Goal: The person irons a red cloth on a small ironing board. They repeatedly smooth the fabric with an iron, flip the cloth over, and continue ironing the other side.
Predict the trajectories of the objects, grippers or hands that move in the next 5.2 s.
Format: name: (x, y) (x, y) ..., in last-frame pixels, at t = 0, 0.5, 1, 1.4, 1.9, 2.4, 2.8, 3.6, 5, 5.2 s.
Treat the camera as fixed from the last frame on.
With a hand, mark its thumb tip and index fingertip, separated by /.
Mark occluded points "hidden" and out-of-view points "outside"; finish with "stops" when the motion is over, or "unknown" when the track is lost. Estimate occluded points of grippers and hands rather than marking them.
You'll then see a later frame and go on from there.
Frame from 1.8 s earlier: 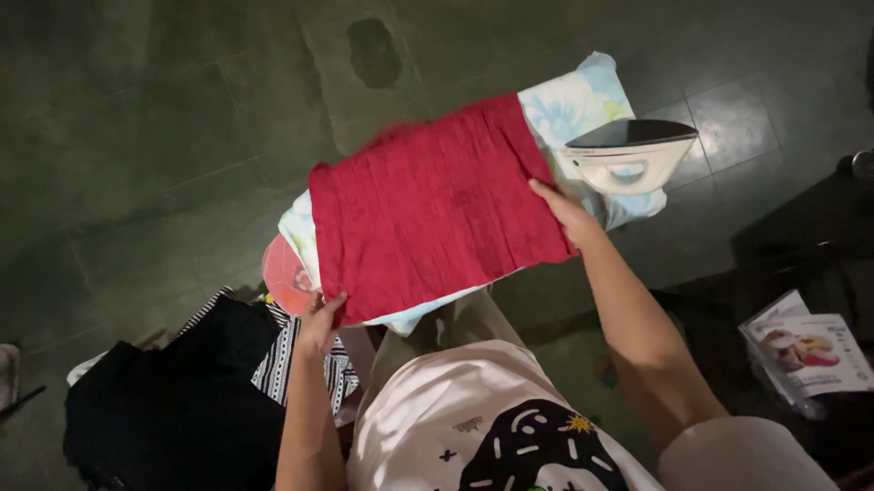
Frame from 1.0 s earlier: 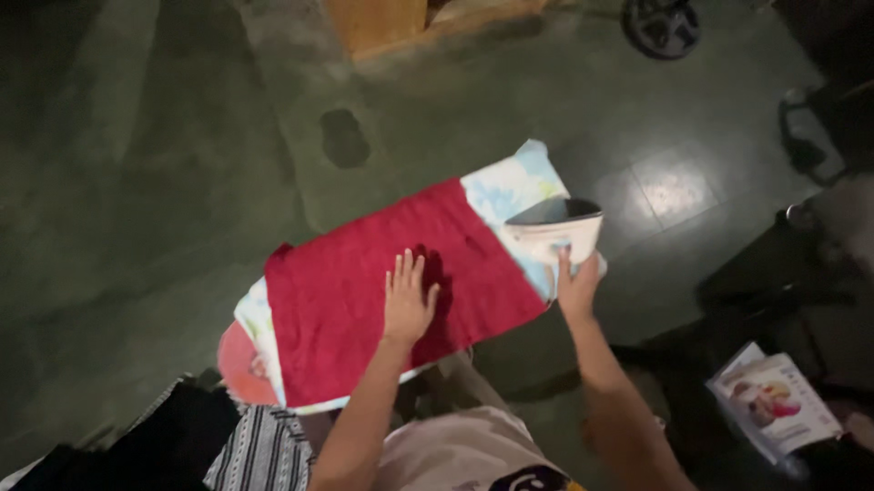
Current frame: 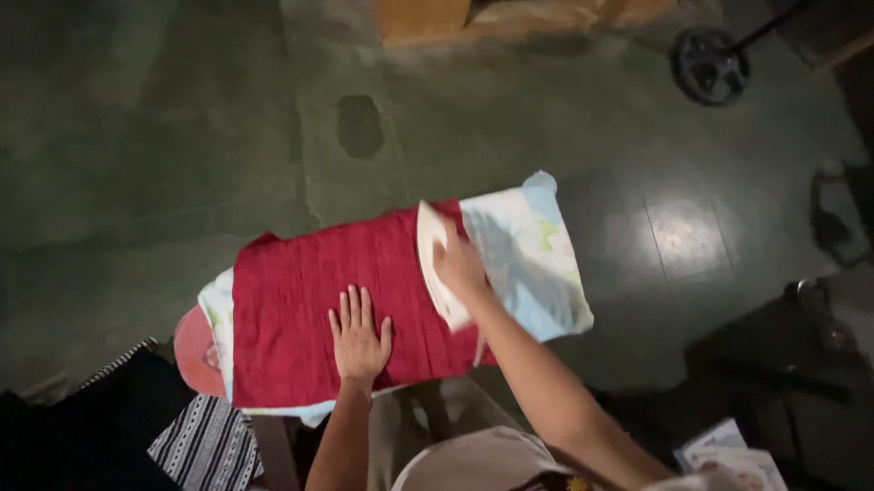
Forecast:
white clothes iron: (445, 267) (494, 319) (483, 325) (463, 244) (431, 292) (432, 287) (437, 316) (431, 298) (461, 253) (469, 282)
left hand: (387, 319)/(361, 290) (386, 307)/(360, 273) (382, 310)/(357, 276) (380, 312)/(356, 277) (377, 309)/(354, 277) (362, 310)/(333, 281) (359, 309)/(331, 281) (354, 309)/(326, 279) (385, 306)/(360, 276) (384, 308)/(358, 276)
right hand: (436, 244)/(446, 220) (491, 308)/(498, 287) (478, 298)/(490, 277) (458, 211)/(473, 195) (425, 268)/(436, 248) (424, 261)/(435, 241) (426, 297)/(433, 272) (427, 272)/(442, 250) (460, 226)/(474, 207) (467, 258)/(482, 237)

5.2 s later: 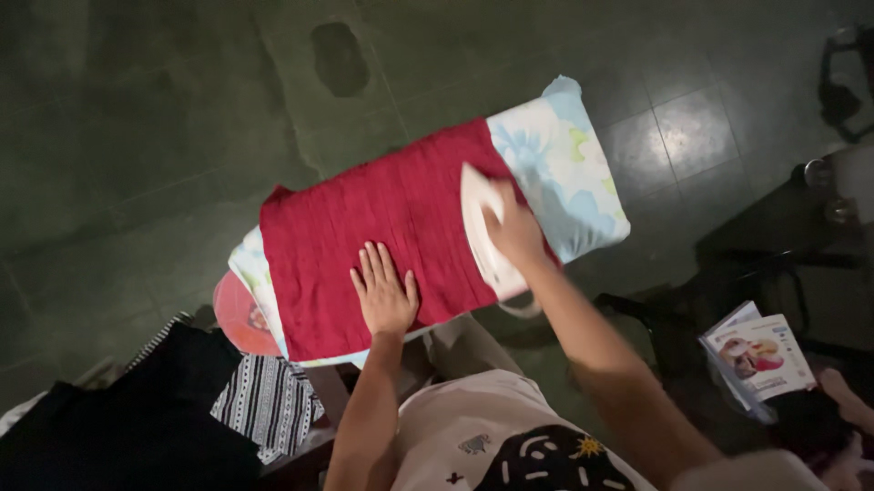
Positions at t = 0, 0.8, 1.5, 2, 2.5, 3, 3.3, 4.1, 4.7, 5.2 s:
white clothes iron: (490, 233) (501, 193) (531, 240) (499, 195) (480, 232) (453, 223) (446, 257) (491, 303) (390, 254) (387, 278)
left hand: (408, 273)/(376, 245) (407, 274)/(377, 246) (409, 276)/(378, 249) (408, 280)/(376, 253) (403, 278)/(371, 251) (401, 277)/(370, 249) (403, 277)/(372, 250) (310, 294)/(274, 285) (302, 327)/(294, 331) (300, 331)/(298, 329)
right hand: (484, 208)/(496, 184) (501, 161)/(519, 143) (526, 215)/(538, 190) (488, 168)/(498, 146) (470, 215)/(475, 188) (440, 197)/(449, 172) (428, 230)/(435, 206) (479, 298)/(471, 270) (374, 230)/(378, 196) (375, 262)/(380, 239)

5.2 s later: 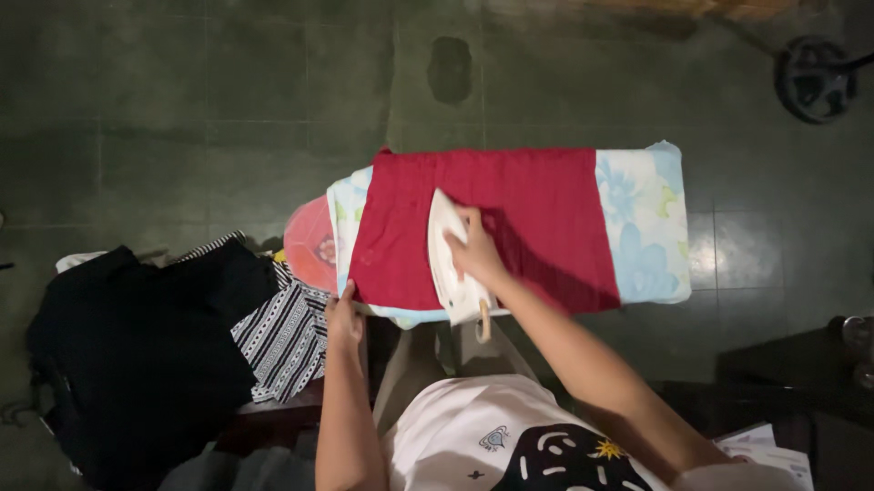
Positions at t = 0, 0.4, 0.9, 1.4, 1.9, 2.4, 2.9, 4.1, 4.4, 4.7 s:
white clothes iron: (455, 258) (438, 250) (422, 248) (403, 242) (399, 273) (392, 274) (417, 257) (468, 212) (473, 241) (482, 229)
left hand: (350, 281)/(346, 280) (347, 284)/(344, 284) (348, 283)/(347, 281) (316, 289)/(341, 284) (309, 290)/(342, 277) (308, 295)/(344, 278) (309, 285)/(343, 276) (404, 244)/(376, 222) (402, 245)/(374, 223) (396, 252)/(362, 234)
right hand: (451, 239)/(461, 220) (427, 231)/(437, 209) (407, 223)/(418, 199) (385, 213)/(397, 191) (378, 252)/(385, 227) (367, 265)/(371, 239) (397, 236)/(406, 209) (464, 180)/(483, 165) (466, 207)/(487, 186) (487, 191)/(511, 173)

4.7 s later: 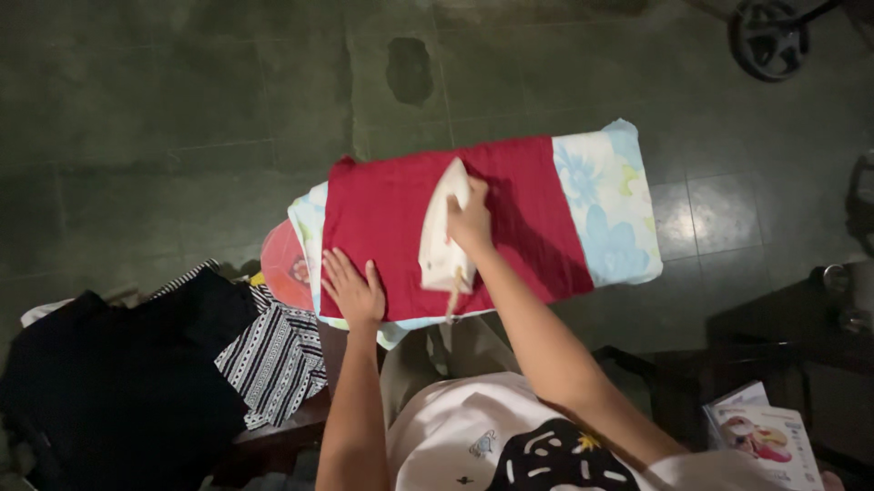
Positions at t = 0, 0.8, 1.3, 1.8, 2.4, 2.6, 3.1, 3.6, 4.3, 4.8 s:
white clothes iron: (449, 228) (406, 230) (382, 255) (381, 286) (445, 296) (505, 279) (516, 229) (535, 278) (534, 249) (534, 192)
left hand: (369, 262)/(332, 249) (319, 304)/(327, 296) (307, 310)/(323, 290) (294, 317)/(322, 289) (297, 317)/(329, 291) (325, 295)/(305, 298) (475, 250)/(456, 218) (461, 247)/(449, 218) stops
right hand: (449, 190)/(469, 169) (387, 210)/(394, 187) (357, 237)/(360, 211) (361, 276)/(362, 250) (424, 305)/(408, 279) (494, 270)/(494, 245) (511, 195)/(521, 178) (526, 265)/(530, 242) (528, 225)/(539, 209) (533, 154)/(545, 141)

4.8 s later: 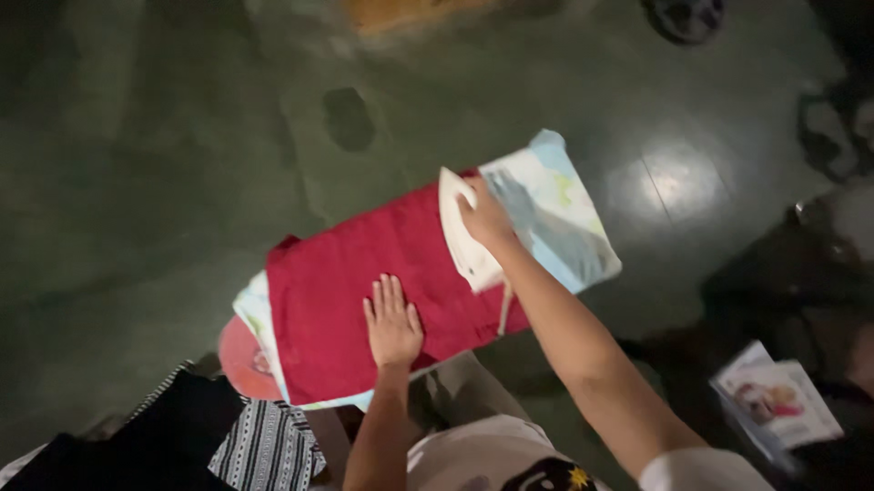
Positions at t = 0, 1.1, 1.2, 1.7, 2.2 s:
white clothes iron: (470, 232) (532, 283) (535, 303) (510, 271) (487, 312)
right hand: (458, 196)/(467, 181) (525, 255)/(537, 237) (527, 284)/(534, 263) (499, 247)/(505, 226) (473, 298)/(477, 274)

